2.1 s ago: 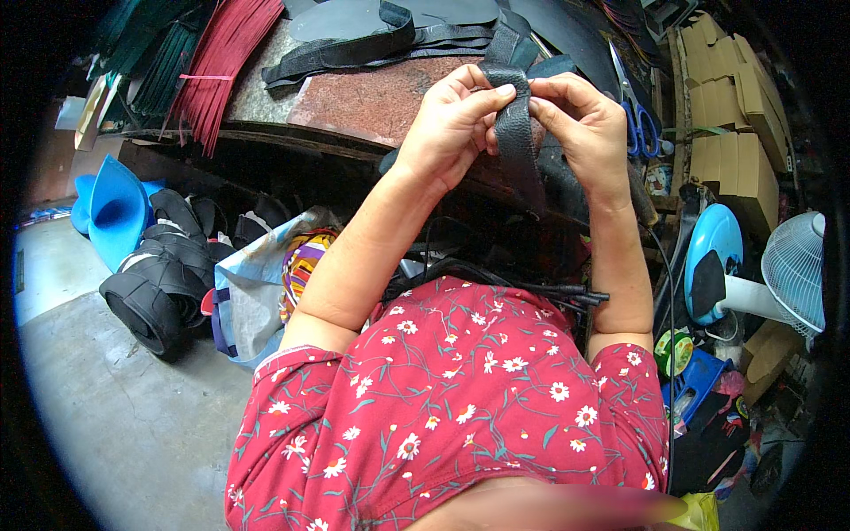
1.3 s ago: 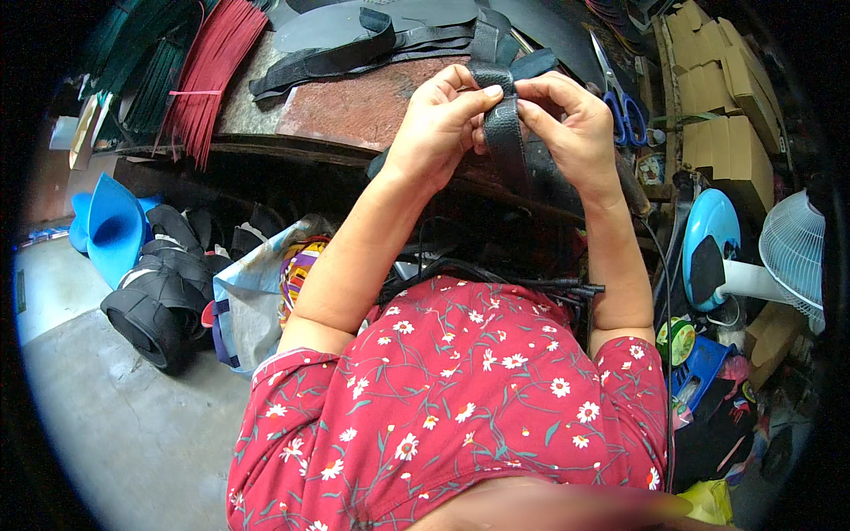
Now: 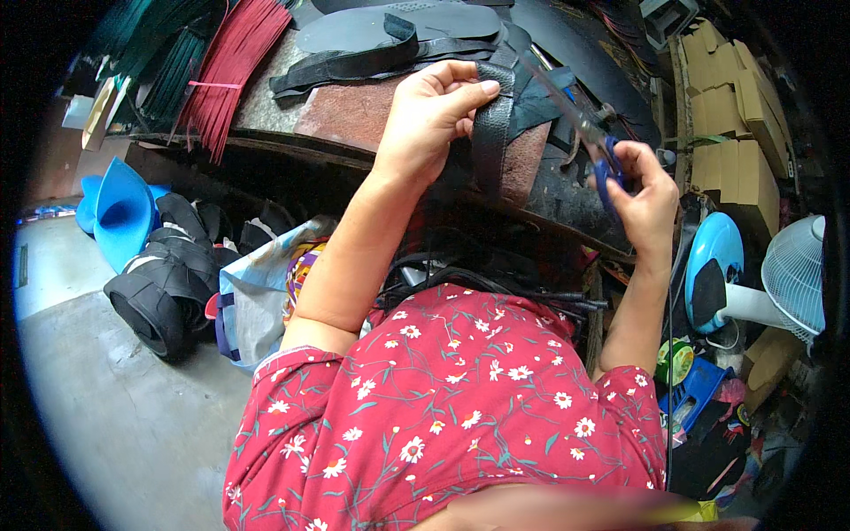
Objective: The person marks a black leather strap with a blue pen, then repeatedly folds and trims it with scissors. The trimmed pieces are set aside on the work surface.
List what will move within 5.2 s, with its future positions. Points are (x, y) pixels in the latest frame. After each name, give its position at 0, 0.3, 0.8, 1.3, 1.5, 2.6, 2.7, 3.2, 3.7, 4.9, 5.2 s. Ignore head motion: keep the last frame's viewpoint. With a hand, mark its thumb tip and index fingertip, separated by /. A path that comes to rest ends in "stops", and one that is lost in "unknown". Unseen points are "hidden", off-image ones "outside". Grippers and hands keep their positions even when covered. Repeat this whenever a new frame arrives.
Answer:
blue-handled scissors: (594, 139) (579, 155) (603, 187) (597, 183) (593, 172) (621, 90) (608, 90) (567, 184) (576, 173) (627, 100) (627, 100)
black leather strap: (495, 96) (494, 95) (495, 90) (507, 97) (507, 93) (550, 115) (547, 118) (495, 95) (495, 96) (396, 59) (399, 45)
left hand: (495, 83)/(488, 72) (492, 83)/(487, 71) (489, 79)/(482, 65) (505, 96)/(496, 79) (504, 91)/(495, 71) (544, 135)/(540, 112) (542, 131)/(539, 111) (495, 88)/(477, 60) (501, 96)/(480, 70) (332, 37)/(322, 24) (330, 53)/(305, 18)
right hand: (602, 175)/(616, 146) (593, 195)/(616, 162) (616, 235)/(581, 223) (629, 206)/(576, 221) (633, 208)/(574, 205) (560, 132)/(582, 99) (558, 130)/(581, 99) (597, 239)/(560, 214) (594, 210)/(570, 215) (593, 94)/(599, 81) (520, 96)/(519, 85)

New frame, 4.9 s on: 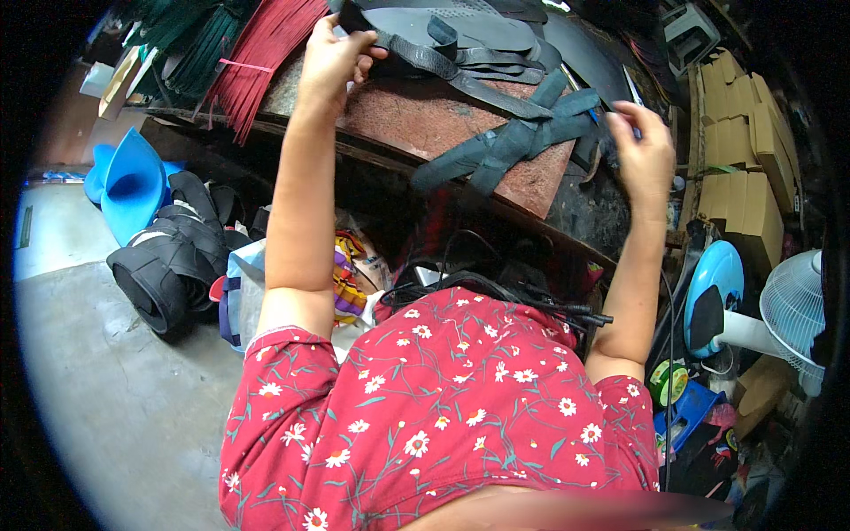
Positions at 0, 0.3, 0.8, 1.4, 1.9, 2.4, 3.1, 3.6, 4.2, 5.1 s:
black leather strap: (513, 139) (513, 139) (513, 139) (519, 139) (546, 133) (530, 124) (534, 121) stops
left hand: (370, 33)/(360, 19) (368, 49)/(349, 11) (486, 92)/(466, 60) (529, 117)/(529, 109) (547, 131)/(539, 124) (532, 108)/(531, 106) (532, 113)/(532, 110) (534, 118)/(533, 113) (536, 119)/(531, 113) (540, 114)/(541, 112)
right hand: (616, 118)/(622, 106) (548, 113)/(548, 101) (575, 112)/(583, 114) (576, 127)/(551, 137) (578, 109)/(577, 124) (560, 118)/(550, 111) (561, 118)/(565, 109) (568, 119)/(570, 113) (573, 122)/(573, 116) (558, 148)/(555, 128)

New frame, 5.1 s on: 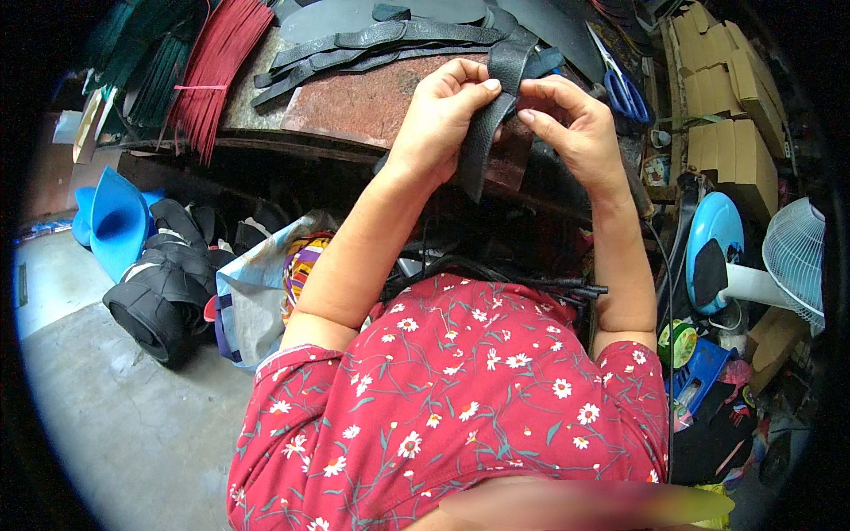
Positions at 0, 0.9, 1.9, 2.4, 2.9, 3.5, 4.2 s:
blue-handled scissors: (618, 80) (618, 80) (618, 73) (637, 75) (569, 174) (602, 114) (584, 17)
black leather strap: (501, 90) (499, 88) (485, 86) (507, 66) (502, 63) (559, 109) (392, 25)
left hand: (498, 80)/(500, 79) (494, 84)/(492, 88) (480, 76)/(480, 73) (494, 57)/(489, 44) (501, 66)/(498, 50) (555, 125)/(556, 114) outside
right hand: (524, 114)/(517, 93) (512, 101)/(517, 93) (626, 88)/(630, 89) (625, 99)/(634, 99) (607, 217)/(556, 211) (553, 167)/(579, 125) (545, 43)/(569, 27)

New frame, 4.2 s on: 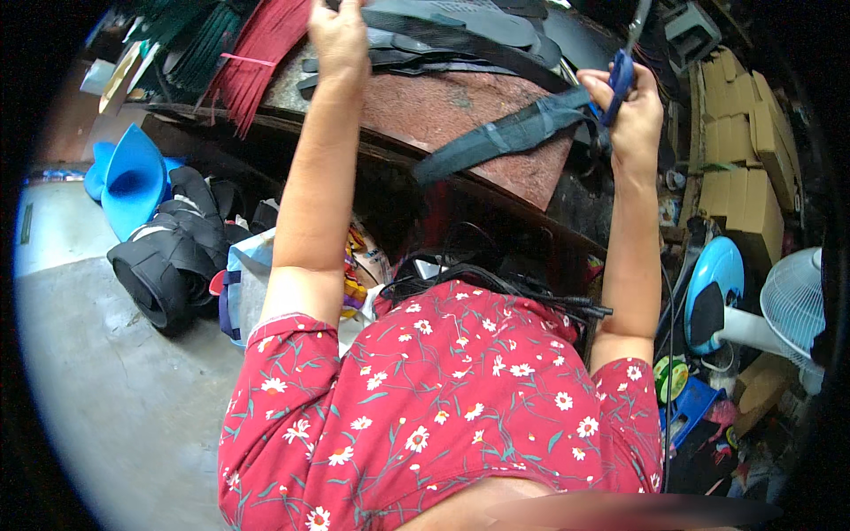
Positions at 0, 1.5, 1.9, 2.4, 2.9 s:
blue-handled scissors: (626, 60) (639, 118) stops
black leather strap: (507, 133) (557, 123) (553, 123) (554, 119) (552, 116)
left hand: outside (548, 109)/(550, 106) (545, 107)/(548, 104) stops
right hand: (586, 78)/(609, 66) (586, 117)/(578, 113) (565, 126)/(560, 110) (560, 116)/(563, 107) (562, 118)/(561, 110)

